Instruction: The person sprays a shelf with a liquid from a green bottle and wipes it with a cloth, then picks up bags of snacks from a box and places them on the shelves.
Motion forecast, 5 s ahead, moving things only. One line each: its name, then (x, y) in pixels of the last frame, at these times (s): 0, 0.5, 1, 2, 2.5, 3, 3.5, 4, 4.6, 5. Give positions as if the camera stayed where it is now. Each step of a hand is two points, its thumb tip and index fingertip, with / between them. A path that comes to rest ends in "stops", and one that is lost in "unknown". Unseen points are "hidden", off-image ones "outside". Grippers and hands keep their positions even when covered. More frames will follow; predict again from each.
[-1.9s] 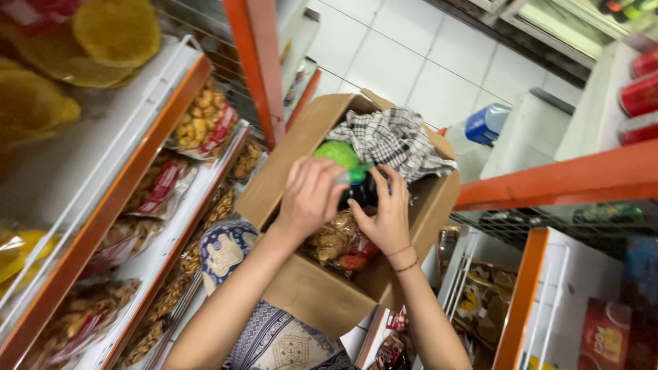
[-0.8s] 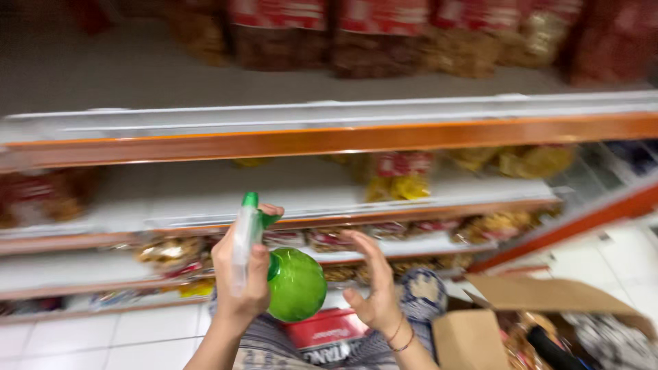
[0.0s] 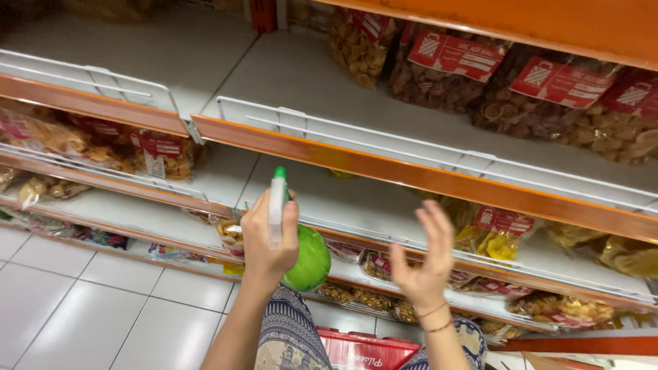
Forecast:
green spray bottle: (300, 253) (305, 248) (305, 250) (463, 299) (548, 329) (548, 359) (474, 355) (391, 335) (301, 303) (347, 306)
left hand: (290, 202)/(292, 196) (301, 196)/(300, 197) (307, 198)/(307, 194) (558, 266)/(538, 258) outside outside (582, 339)/(556, 322) (449, 293)/(435, 288) (298, 254)/(294, 257) (363, 275)/(356, 254)
right hand: (396, 239)/(419, 208) (299, 289)/(315, 224) (296, 290)/(316, 226) (454, 314)/(501, 276) (552, 336)/(614, 315) (564, 340)/(623, 349) (483, 343)/(528, 339) (387, 343)/(417, 311) (289, 330)/(305, 281) (325, 323)/(357, 281)

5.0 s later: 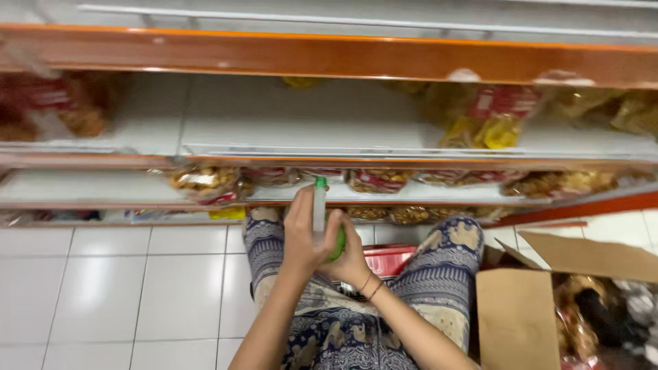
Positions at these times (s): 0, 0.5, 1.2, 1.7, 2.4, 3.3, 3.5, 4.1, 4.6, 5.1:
green spray bottle: (331, 236) (535, 299) (582, 326) (564, 291) stops
black and white checkered cloth: (640, 313) (640, 313) outside outside outside outside outside outside hidden hidden
pale olive cloth: hidden hidden hidden outside (650, 335) outside outside (469, 206) (315, 26) (531, 61)
left hand: (336, 211)/(323, 189) (603, 325)/(600, 286) (656, 345)/(646, 326) outside (624, 323)/(621, 311) outside outside (407, 172)/(416, 159) (337, 61)/(325, 19) (487, 90)/(536, 59)
right hand: (310, 263)/(334, 213) (498, 290)/(562, 289) (632, 332)/outside outside outside outside outside (543, 243)/(519, 228) (570, 127)/(559, 110) (558, 121)/(568, 97)

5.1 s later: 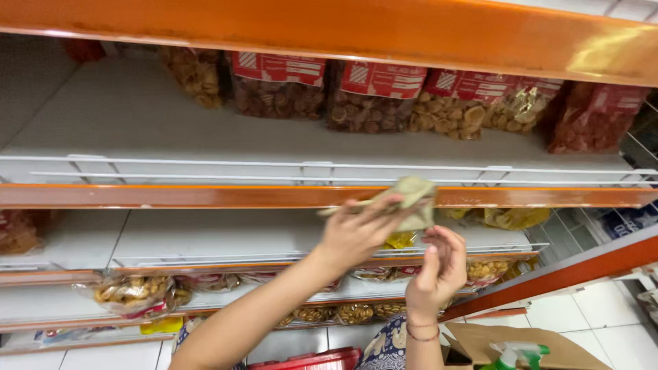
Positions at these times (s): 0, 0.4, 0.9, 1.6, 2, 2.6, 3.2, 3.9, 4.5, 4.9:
pale olive cloth: (401, 203) (36, 197) outside outside (7, 200) (352, 187) (238, 190) (228, 203) (151, 195) outside
left hand: (385, 216)/(411, 198) (109, 198)/(28, 200) (66, 194)/outside (32, 185)/outside (109, 194)/(54, 176) (352, 204)/(392, 194) (282, 214)/(282, 184) (266, 213)/(271, 192) (211, 209)/(180, 186) (82, 199)/(15, 204)
right hand: (433, 244)/(436, 227) (371, 228)/(380, 211) (283, 210)/(304, 174) (276, 210)/(304, 179) (282, 216)/(306, 180) (381, 238)/(401, 212) (324, 220)/(326, 192) (324, 223)/(328, 200) (322, 219)/(334, 188) (358, 237)/(377, 210)

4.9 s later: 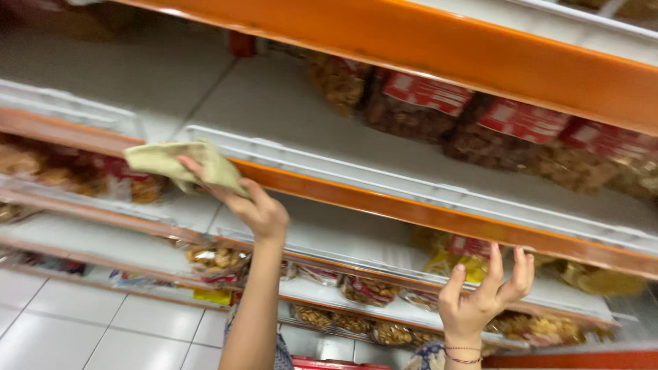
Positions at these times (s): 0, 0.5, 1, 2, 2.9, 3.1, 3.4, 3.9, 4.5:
pale olive cloth: (187, 166) (538, 242) (484, 227) outside outside outside (603, 286) outside outside
left hand: (244, 178)/(195, 171) (537, 262)/(588, 251) (485, 257)/(506, 246) outside outside outside (606, 311)/(616, 302) outside (652, 325)/outside
right hand: (462, 267)/(493, 247) (581, 336)/(631, 332) (644, 353)/outside outside outside outside outside outside outside

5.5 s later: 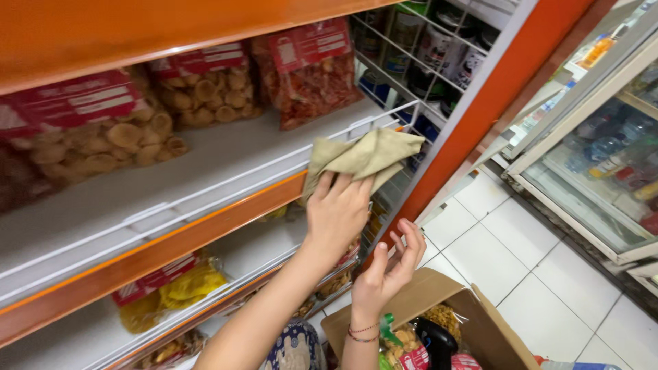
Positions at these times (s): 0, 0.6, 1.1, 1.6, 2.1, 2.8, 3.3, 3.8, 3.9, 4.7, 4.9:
pale olive cloth: (362, 159) outside outside outside hidden outside outside outside outside outside outside
left hand: (359, 193)/(369, 171) (78, 285)/(2, 277) (35, 323)/outside outside unknown
right hand: (384, 242)/(400, 222) (263, 278)/(273, 250) (158, 333)/(160, 299) outside outside outside outside outside outside outside outside

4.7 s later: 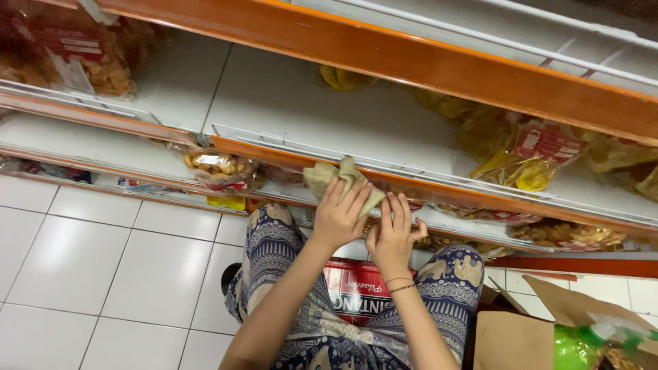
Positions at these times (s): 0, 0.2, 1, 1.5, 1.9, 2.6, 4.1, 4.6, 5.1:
pale olive cloth: (341, 183) (328, 179) (397, 204) (517, 224) (554, 214) (486, 205) (650, 241) outside outside
left hand: (360, 207)/(359, 184) (343, 196)/(342, 177) (422, 231)/(429, 197) (525, 250)/(555, 221) (530, 235)/(558, 223) (466, 216)/(501, 208) (608, 250)/(627, 241) outside outside
right hand: (379, 225)/(384, 195) (378, 225)/(381, 195) (428, 249)/(439, 222) (509, 280)/(532, 263) (529, 287)/(555, 272) (520, 275)/(544, 259) (579, 274)/(607, 264) (609, 292)/(647, 294) outside

